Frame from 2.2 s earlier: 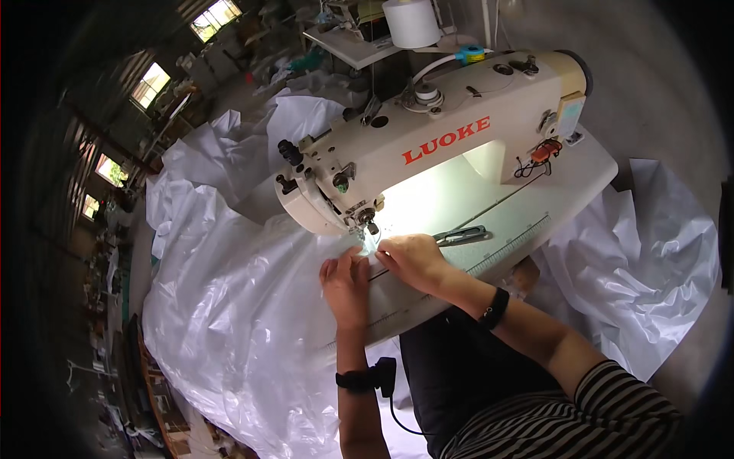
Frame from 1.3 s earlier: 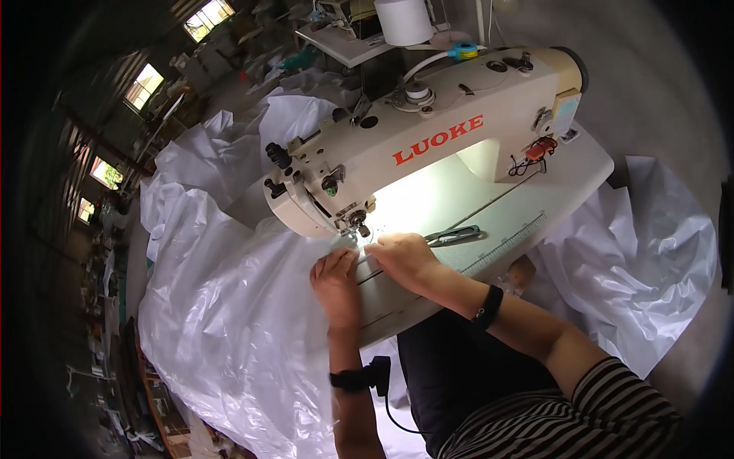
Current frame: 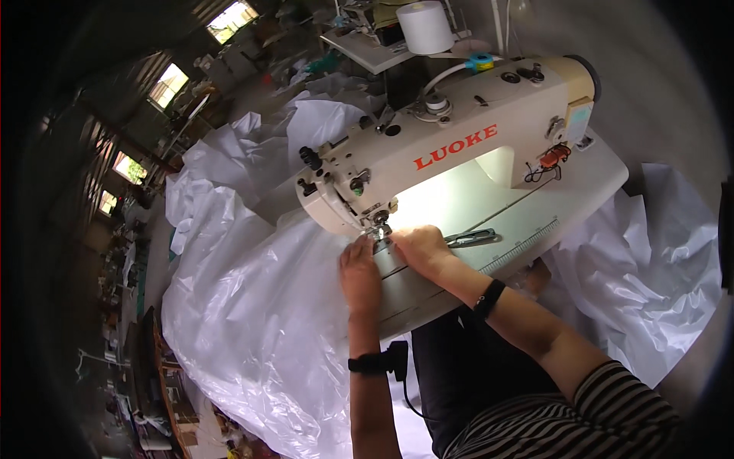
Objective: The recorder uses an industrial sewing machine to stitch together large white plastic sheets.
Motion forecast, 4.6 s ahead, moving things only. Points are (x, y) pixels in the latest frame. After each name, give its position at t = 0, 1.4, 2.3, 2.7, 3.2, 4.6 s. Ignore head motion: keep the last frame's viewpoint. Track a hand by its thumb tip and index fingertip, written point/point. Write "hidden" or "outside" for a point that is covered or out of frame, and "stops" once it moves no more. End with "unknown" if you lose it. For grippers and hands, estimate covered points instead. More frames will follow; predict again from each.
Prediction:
large translucent white plastic sheet: (266, 321) (299, 316) (341, 348) (333, 348) (320, 347) (283, 331)
left hand: (370, 255)/(371, 241) (380, 312)/(376, 274) (466, 389)/(457, 365) (476, 408)/(478, 406) (431, 326)/(428, 304) (332, 278)/(317, 252)
right hand: (397, 242)/(395, 241) (453, 415)/(453, 414) (491, 371)/(483, 359) (469, 359)/(466, 338) (466, 355)/(465, 323) (415, 284)/(411, 257)

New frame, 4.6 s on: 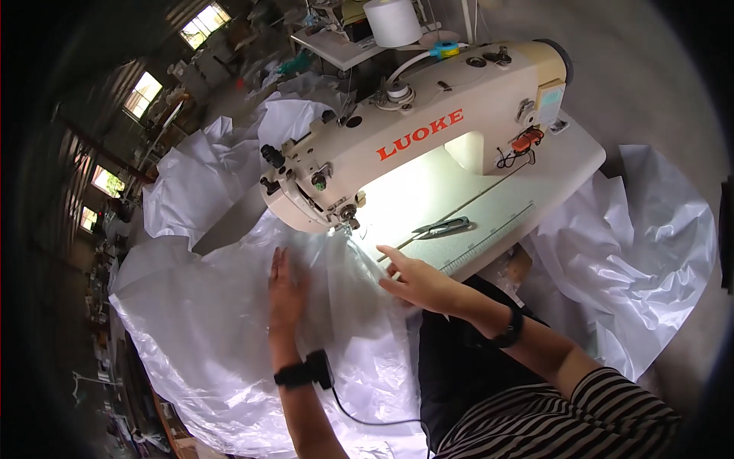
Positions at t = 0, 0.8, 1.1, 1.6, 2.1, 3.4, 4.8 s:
large translucent white plastic sheet: (258, 339) (286, 342) (295, 349) (298, 346) (291, 345) (294, 346) (260, 324)
left hand: (303, 279)/(286, 254) (235, 411)/(233, 412) (213, 422)/(211, 423) (194, 419)/(190, 419) (175, 403)/(170, 402) (397, 321)/(403, 305) (319, 295)/(304, 267)
right hand: (388, 280)/(382, 252) (478, 403)/(471, 395) (483, 372)/(478, 362) (471, 367)/(472, 360) (470, 372)/(452, 350) (468, 361)/(459, 334) (411, 334)/(396, 310)

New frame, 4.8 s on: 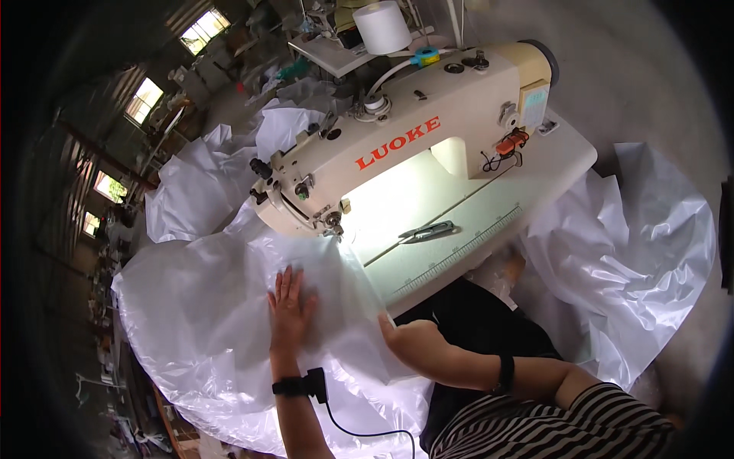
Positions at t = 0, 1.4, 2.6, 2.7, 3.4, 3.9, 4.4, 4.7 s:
large translucent white plastic sheet: (258, 327) (286, 339) (295, 344) (295, 344) (270, 342) (264, 329) (267, 334) (272, 334)
left hand: (314, 299)/(300, 273) (258, 369)/(246, 353) (295, 449)/(276, 451) (294, 449)/(276, 451) (265, 437)/(247, 438) (224, 412)/(216, 414) (239, 423)/(243, 427) (209, 441)/(210, 435)
right hand: (401, 337)/(386, 314) (447, 371)/(452, 365) (460, 353)/(456, 338) (460, 351)/(455, 337) (424, 366)/(405, 336) (382, 296)/(369, 273) (390, 313)/(384, 309) (433, 319)/(420, 338)

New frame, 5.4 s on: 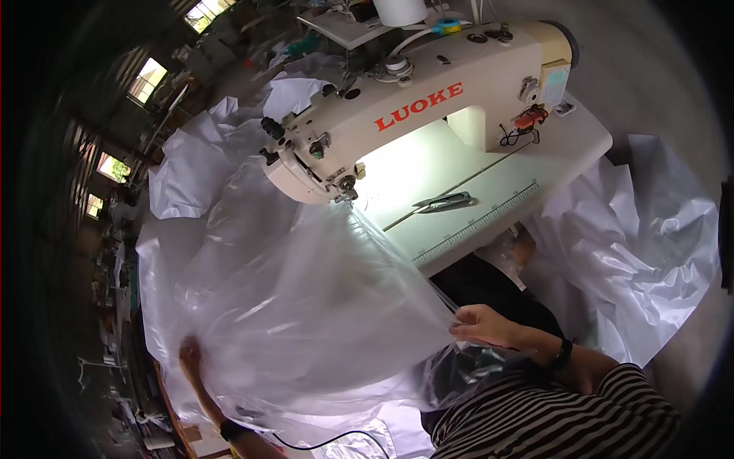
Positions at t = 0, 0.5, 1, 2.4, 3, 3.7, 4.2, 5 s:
large translucent white plastic sheet: (281, 304) (290, 301) (284, 308) (280, 306) (278, 301) (245, 273) (257, 284) (253, 286)
left hand: (179, 353)/(175, 346) (314, 337)/(297, 311) (360, 308)/(360, 299) (426, 295)/(422, 287) (367, 317)/(352, 299) (300, 261)/(287, 243) (310, 320)/(304, 300) (383, 290)/(381, 285)
right hand: (449, 332)/(450, 334) (447, 338)/(461, 337) (448, 338)/(460, 337) (432, 294)/(437, 265) (440, 291)/(422, 263) (388, 263)/(375, 239) (404, 266)/(393, 248) (412, 269)/(404, 254)

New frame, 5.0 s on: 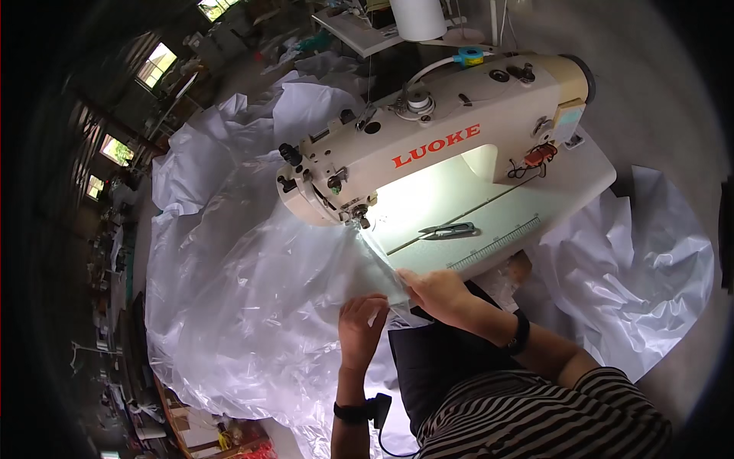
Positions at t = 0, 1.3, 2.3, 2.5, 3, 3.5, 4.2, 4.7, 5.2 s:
left hand: (384, 309)/(382, 304) (349, 306)/(343, 288) (395, 288)/(382, 269) (399, 291)/(385, 271) (403, 299)/(403, 291) (403, 307)/(401, 296) (394, 305)/(398, 299) (388, 300)/(391, 296) (367, 278)/(371, 274)
right hand: (412, 290)/(406, 275) (392, 263)/(391, 257) (403, 280)/(404, 273) (404, 278)/(407, 273) (412, 290)/(410, 283) (420, 296)/(409, 286) (417, 292)/(408, 287) (408, 292)/(412, 290) (385, 270)/(388, 269)

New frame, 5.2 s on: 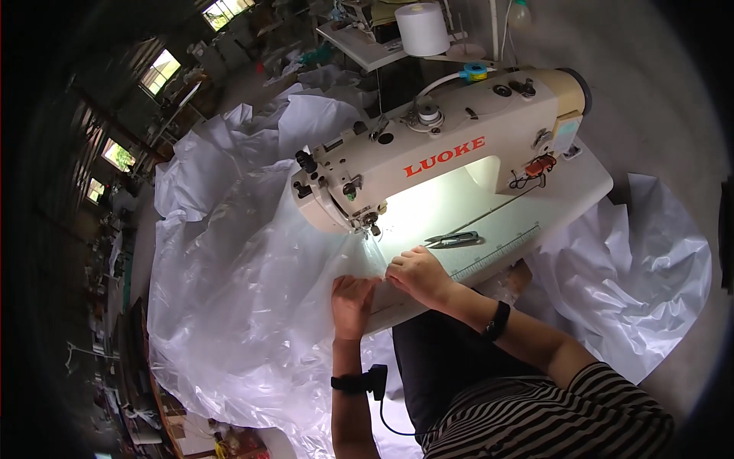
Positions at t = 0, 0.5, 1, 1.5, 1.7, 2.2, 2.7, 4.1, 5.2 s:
large translucent white plastic sheet: (252, 304) (252, 302) (249, 302) (250, 298) (250, 298) (249, 296) (248, 297) (287, 324) (274, 333)
left hand: (373, 286)/(378, 282) (370, 266)/(367, 262) (365, 261)/(358, 250) (371, 280)/(375, 265) (367, 277)/(372, 263) (359, 258)/(364, 248) (360, 255)/(362, 246) (311, 421)/(313, 421) (270, 391)/(264, 387)
right hand: (391, 278)/(395, 277) (385, 262)/(390, 262) (394, 267)/(387, 262) (396, 266)/(389, 259) (393, 262)/(390, 258) (388, 246)/(388, 246) (387, 243)/(386, 243) (384, 379)/(392, 368) (393, 412)/(382, 405)

